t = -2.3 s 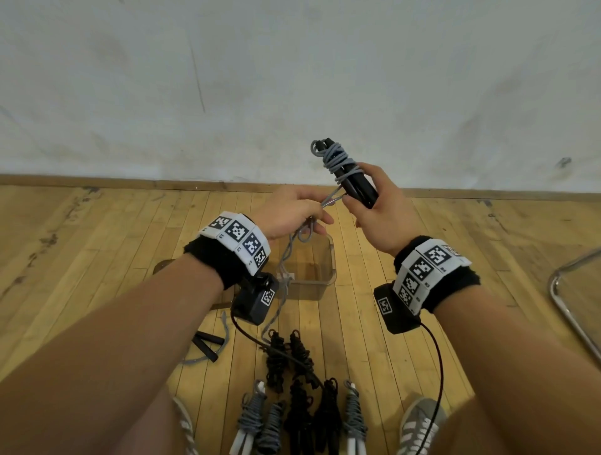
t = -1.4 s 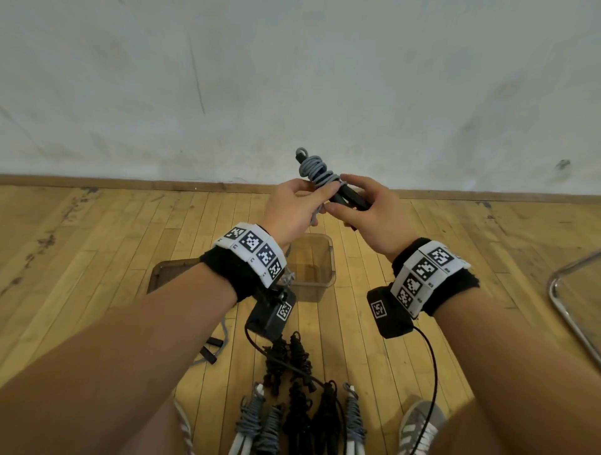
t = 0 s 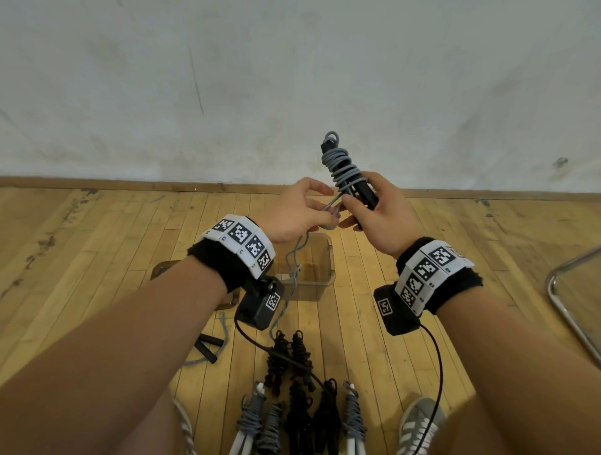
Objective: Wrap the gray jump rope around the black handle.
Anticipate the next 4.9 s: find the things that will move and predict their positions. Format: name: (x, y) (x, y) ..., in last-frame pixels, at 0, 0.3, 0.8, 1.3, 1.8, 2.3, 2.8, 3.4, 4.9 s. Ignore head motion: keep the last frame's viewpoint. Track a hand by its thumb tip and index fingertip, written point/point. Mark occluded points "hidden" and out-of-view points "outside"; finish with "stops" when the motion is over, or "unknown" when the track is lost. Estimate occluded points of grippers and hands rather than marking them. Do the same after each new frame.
gray jump rope with black handles: (347, 174) (346, 173) (336, 172) (333, 180) (329, 184) (349, 173) (328, 178) (332, 181) (320, 183)
left hand: (335, 224)/(333, 198) (324, 232)/(333, 224) (305, 207)/(321, 193) (329, 186)/(332, 192) (336, 193)/(336, 200) (331, 208)/(332, 211) (329, 178)/(330, 195) (325, 175)/(330, 197) (323, 173)/(322, 195)
right hand: (345, 197)/(347, 178) (344, 195)/(351, 171) (350, 190)/(349, 160) (333, 203)/(353, 169) (327, 215)/(332, 186) (348, 199)/(354, 171) (330, 196)/(337, 167) (333, 205)/(335, 178) (326, 204)/(331, 167)

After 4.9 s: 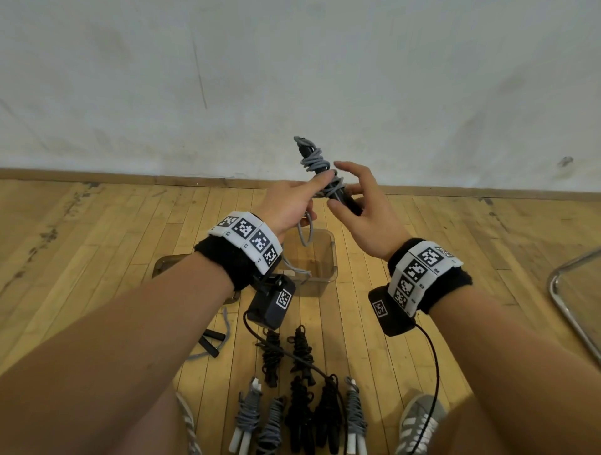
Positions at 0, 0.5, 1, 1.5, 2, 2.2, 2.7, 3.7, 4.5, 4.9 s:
gray jump rope with black handles: (327, 178) (344, 172) (352, 167) (353, 165) (370, 160) (372, 165) (375, 170) (379, 162) (379, 161) (360, 163)
left hand: (330, 168)/(328, 190) (337, 182)/(340, 191) (335, 192)/(337, 189) (323, 186)/(332, 189) (318, 190)/(320, 195) (305, 184)/(308, 187) (309, 179)/(309, 186) (342, 238)/(346, 215) (330, 213)/(333, 214) (321, 192)/(326, 196)
right hand: (332, 200)/(338, 163) (344, 202)/(351, 173) (348, 193)/(363, 163) (349, 193)/(352, 177) (368, 186)/(374, 173) (369, 188)/(375, 178) (368, 195)/(375, 187) (366, 185)/(369, 181) (374, 186)/(380, 170) (373, 178)/(371, 157)

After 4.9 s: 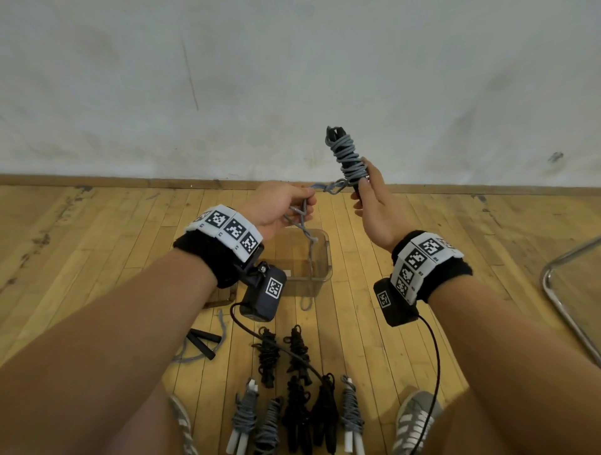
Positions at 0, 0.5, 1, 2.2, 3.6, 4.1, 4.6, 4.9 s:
gray jump rope with black handles: (349, 162) (344, 173) (334, 173) (325, 185) (349, 161) (348, 174) (328, 179) (320, 184)
left hand: (311, 192)/(316, 195) (315, 180)/(322, 188) (327, 168)/(320, 193) (323, 170)/(325, 201) (317, 191)/(321, 201) (318, 188)/(323, 193) (313, 178)/(316, 193) (318, 165)/(312, 202)
right hand: (362, 177)/(361, 155) (334, 200)/(350, 171) (335, 202)/(343, 161) (323, 209)/(335, 176) (356, 175)/(364, 153) (348, 189)/(358, 158) (326, 201)/(339, 172) (329, 210)/(329, 175)

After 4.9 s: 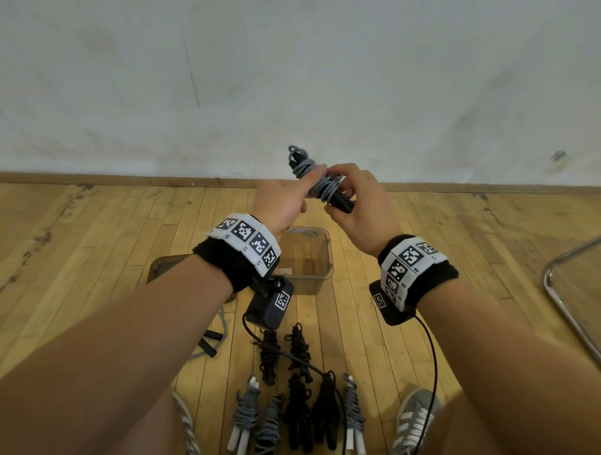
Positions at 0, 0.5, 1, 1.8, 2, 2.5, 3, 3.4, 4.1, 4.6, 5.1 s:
gray jump rope with black handles: (321, 182) (321, 173) (330, 181) (334, 177) (327, 175) (332, 173) (330, 176) (321, 173) (347, 174) (354, 175) (341, 178)
left hand: (320, 163)/(313, 200) (316, 167)/(320, 186) (322, 166)/(323, 191) (323, 178)/(317, 196) (315, 180)/(315, 188) (320, 167)/(323, 178) (317, 175)/(313, 187) (321, 169)/(307, 180) (324, 189)/(320, 185) (344, 190)/(340, 183) (343, 189)/(339, 186)
right hand: (331, 207)/(331, 173) (327, 195)/(335, 175) (330, 206)/(342, 173) (348, 201)/(347, 163) (341, 188)/(339, 158) (330, 199)/(343, 168) (337, 196)/(347, 165) (326, 196)/(344, 159) (340, 192)/(369, 158) (343, 196)/(367, 168) (331, 211)/(350, 170)

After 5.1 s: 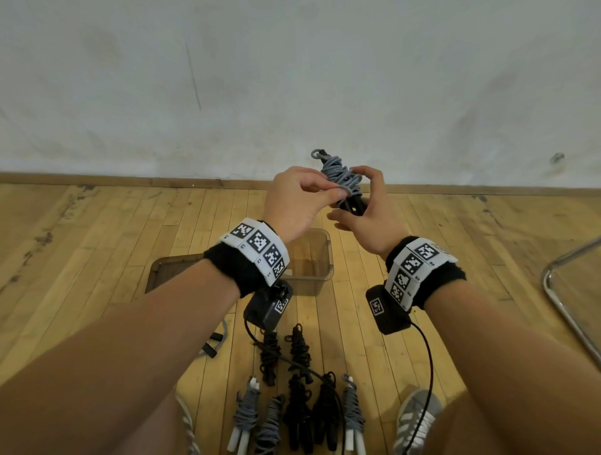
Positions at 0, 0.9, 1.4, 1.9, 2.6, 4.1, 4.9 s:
gray jump rope with black handles: (342, 179) (333, 189) (334, 198) (332, 194) (331, 202) (330, 191) (338, 241)
left hand: (344, 190)/(340, 187) (335, 196)/(327, 197) (336, 201)/(326, 191) (329, 184)/(326, 183) (333, 198)/(325, 203) (328, 183)/(323, 184) (335, 234)/(329, 225)
right hand: (332, 211)/(350, 172) (336, 204)/(338, 173) (341, 195)/(332, 177) (339, 189)/(337, 181) (341, 193)/(333, 190) (335, 198)/(337, 184) (324, 250)/(355, 217)

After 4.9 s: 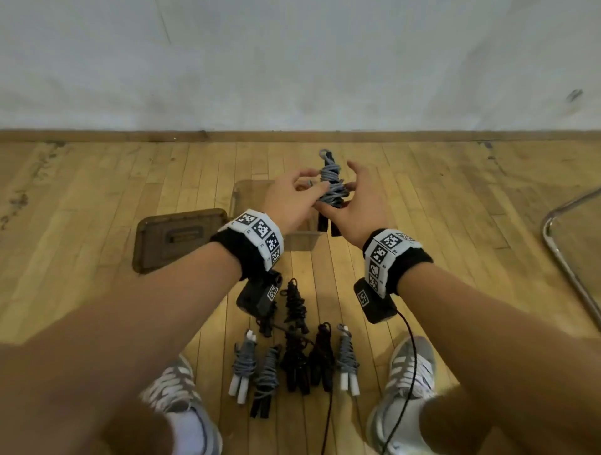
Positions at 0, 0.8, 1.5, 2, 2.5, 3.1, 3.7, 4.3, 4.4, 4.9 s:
gray jump rope with black handles: (332, 190) (324, 285) stops
gray jump rope with black handles: (198, 297) (198, 297) (198, 297) (162, 280) (193, 254) (297, 132) (366, 99) (367, 115) (373, 100) (361, 128)
left hand: (328, 181)/(321, 172) (315, 284)/(318, 273) (178, 295)/(184, 301) (194, 282)/(199, 294) (222, 253)/(220, 251) (263, 70)/(280, 122) (340, 108)/(349, 124) (346, 106)/(350, 132) (344, 121)/(343, 137) (333, 129)/(332, 150)
right hand: (316, 200)/(350, 161) (317, 290)/(329, 272) (205, 282)/(197, 281) (195, 285)/(200, 286) (220, 252)/(221, 250) (304, 128)/(300, 143) (360, 118)/(350, 114) (355, 134)/(351, 106) (363, 126)/(363, 96) (372, 143)/(368, 114)

